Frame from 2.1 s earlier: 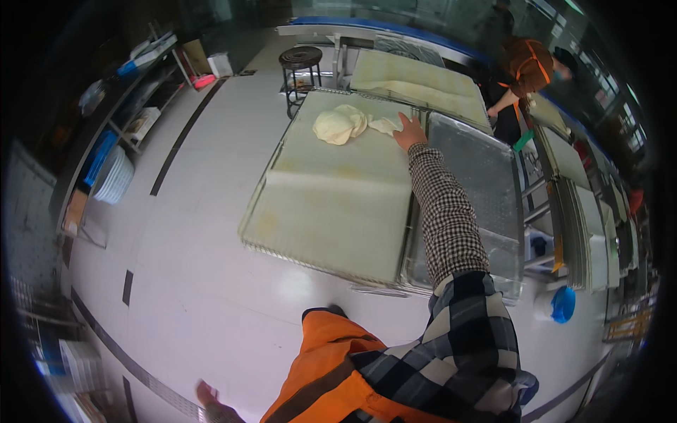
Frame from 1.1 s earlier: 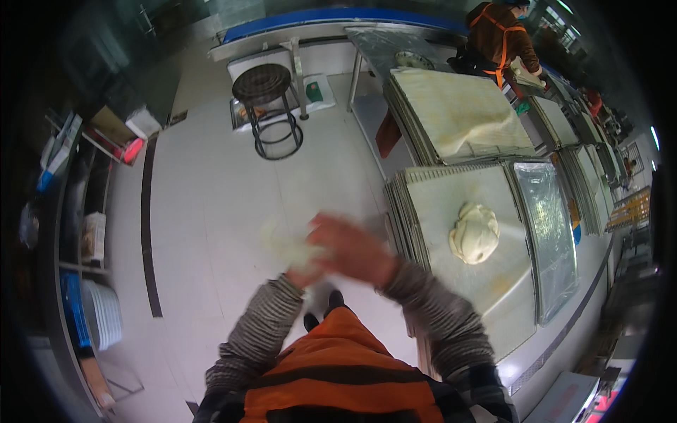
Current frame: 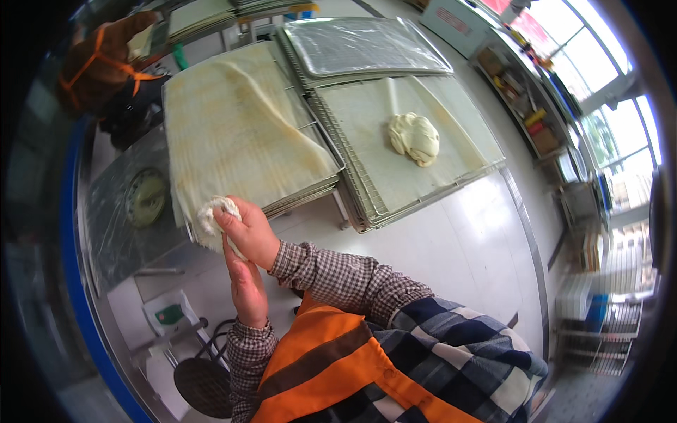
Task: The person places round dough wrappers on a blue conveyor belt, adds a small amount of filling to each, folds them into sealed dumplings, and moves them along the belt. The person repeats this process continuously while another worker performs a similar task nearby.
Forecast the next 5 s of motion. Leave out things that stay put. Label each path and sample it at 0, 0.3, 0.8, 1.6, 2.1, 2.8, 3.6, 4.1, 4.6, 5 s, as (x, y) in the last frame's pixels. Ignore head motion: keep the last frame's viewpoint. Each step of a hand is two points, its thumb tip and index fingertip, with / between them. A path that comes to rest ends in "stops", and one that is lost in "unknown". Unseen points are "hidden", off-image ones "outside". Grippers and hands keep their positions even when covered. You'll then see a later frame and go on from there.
small piece of dough: (219, 219) (312, 128) (338, 138) (374, 153) stops
patterned bowl with spoon: (147, 197) (147, 197) (147, 197) (202, 124) (403, 108) (398, 109) stops
stack of cloth-lined racks: (245, 135) (245, 135) (245, 135) (245, 135) (245, 135) (245, 135) (235, 146) (244, 147) (276, 140) (215, 137)
left hand: (230, 266)/(228, 226) (205, 228)/(222, 194) (148, 254)/(149, 252) (134, 182)/(143, 161) (249, 83)/(247, 73) (248, 86)/(246, 71) (175, 140)/(173, 138) (176, 165)/(188, 171) (155, 175)/(170, 178) (104, 239)/(105, 233)
right hand: (215, 214)/(211, 214) (314, 125)/(317, 122) (323, 130)/(323, 117) (215, 168)/(214, 163) (411, 130)/(407, 131) (263, 204)/(278, 179) (325, 189)/(342, 179) (330, 190)/(345, 180) (353, 188)/(363, 173) (156, 188)/(154, 175)

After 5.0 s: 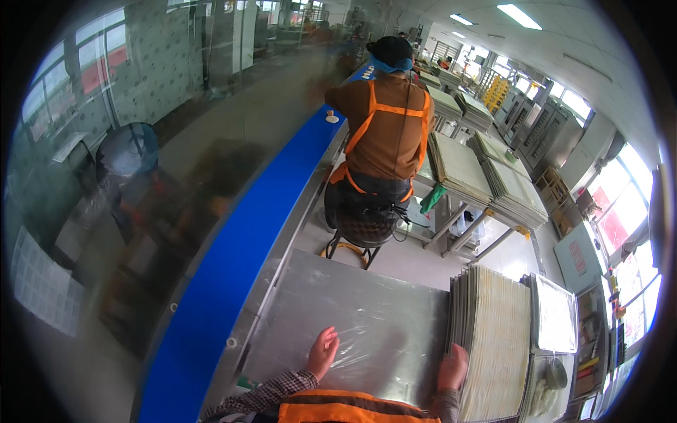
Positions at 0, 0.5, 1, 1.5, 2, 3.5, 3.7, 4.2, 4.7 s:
round dough wrapper with filling: (332, 118) (332, 118) (332, 118) (332, 118) (332, 118) (227, 282) (222, 307) (357, 321) (433, 305)
left hand: (340, 341)/(336, 329) (288, 328)/(287, 319) (276, 306)/(274, 291) (275, 297)/(275, 286) (252, 240)/(251, 233) (213, 295)/(216, 289) (204, 318)/(203, 308) (326, 326)/(327, 312) (378, 317)/(378, 313)
right hand: (450, 358)/(456, 348) (372, 343)/(373, 334) (374, 357)/(376, 350) (365, 360)/(365, 355) (357, 361)/(357, 357) (353, 365)/(353, 358) (351, 361)/(351, 353) (352, 330)/(345, 322) (429, 300)/(434, 298)

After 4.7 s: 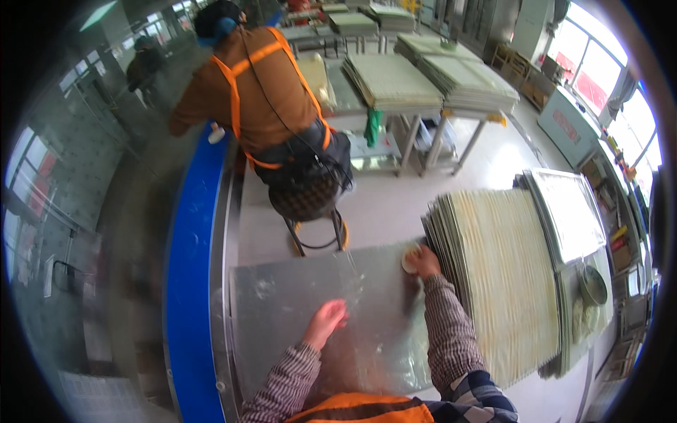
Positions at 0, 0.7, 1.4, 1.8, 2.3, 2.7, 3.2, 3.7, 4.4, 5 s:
round dough wrapper with filling: (216, 135) (216, 135) (216, 135) (216, 135) (216, 135) (210, 345) (200, 386) (392, 275) (386, 273) (386, 273)
plain round dough wrapper: hidden hidden hidden (134, 154) (134, 154) (134, 154) (134, 154) (134, 154) (134, 154) (198, 330)
lump of brown filling: hidden (174, 174) (174, 174) (164, 237) (165, 302) (176, 344) (194, 385) (269, 349) (383, 272) (383, 272)
left hand: (342, 310)/(343, 303) (197, 311)/(201, 308) (196, 219)/(188, 216) (194, 242)/(191, 238) (196, 304)/(189, 291) (203, 344)/(198, 336) (202, 376)/(203, 368) (385, 273)/(382, 271) (195, 275)/(186, 280) (218, 323)/(219, 311)
right hand: (406, 254)/(414, 247) (370, 289)/(374, 281) (341, 341)/(343, 335) (340, 344)/(344, 338) (331, 337)/(335, 331) (329, 346)/(333, 337) (306, 353)/(308, 342) (392, 275)/(394, 263) (407, 362)/(408, 354) (297, 353)/(296, 349)

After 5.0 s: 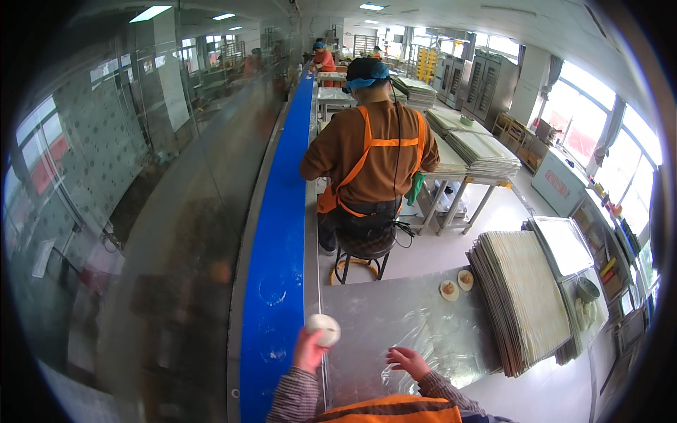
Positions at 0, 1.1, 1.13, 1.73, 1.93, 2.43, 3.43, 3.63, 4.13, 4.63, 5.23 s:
plain round dough wrapper: (323, 330) (382, 361) (382, 361) (387, 359) (395, 356) (417, 352) (481, 348) stops
left hand: (320, 332)/(316, 322) (377, 364)/(374, 360) (377, 364)/(375, 360) (372, 366)/(369, 360) (380, 364)/(377, 355) (383, 350)/(395, 344) (417, 364)/(420, 360) (394, 371)/(398, 370) (363, 369)/(368, 367) (352, 362)/(355, 359) (348, 360)/(353, 358)
right hand: (395, 353)/(389, 352) (386, 361)/(386, 352) (386, 361)/(386, 352) (388, 357)/(386, 352) (399, 351)/(396, 350) (407, 359)/(406, 348) (482, 360)/(487, 355) (476, 371)/(478, 367) (426, 360)/(422, 357) (415, 365)/(411, 362) (411, 367)/(408, 364)

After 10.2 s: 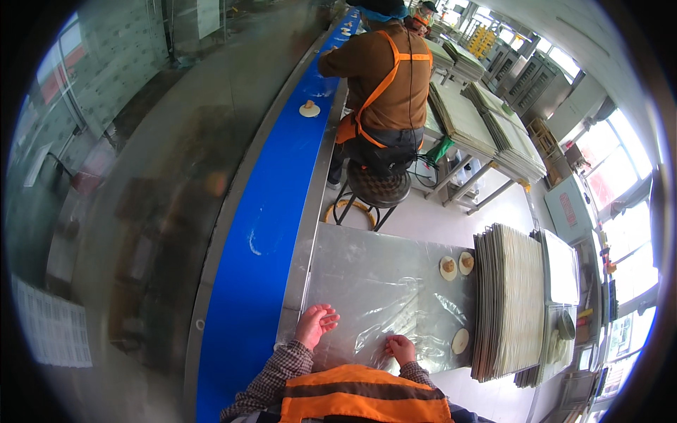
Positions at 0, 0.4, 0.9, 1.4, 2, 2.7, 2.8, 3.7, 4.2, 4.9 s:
round dough wrapper with filling: (309, 110) (309, 110) (309, 110) (307, 133) (267, 232) (333, 345) (349, 345) (422, 348) (416, 352) (369, 313)
left hand: (324, 311)/(328, 308) (312, 291)/(314, 289) (281, 189)/(274, 186) (278, 195)/(269, 191) (257, 271)/(246, 262) (293, 325)/(294, 314) (311, 327)/(310, 314) (371, 334)/(369, 323) (372, 340)/(372, 326) (353, 313)/(353, 304)
right hand: (391, 341)/(388, 339) (391, 343)/(389, 341) (393, 348)/(390, 346) (394, 350)/(392, 349) (391, 347)/(388, 345) (347, 317)/(342, 312) (343, 316)/(338, 313) (379, 327)/(379, 320) (382, 329)/(381, 322) (363, 312)/(363, 306)

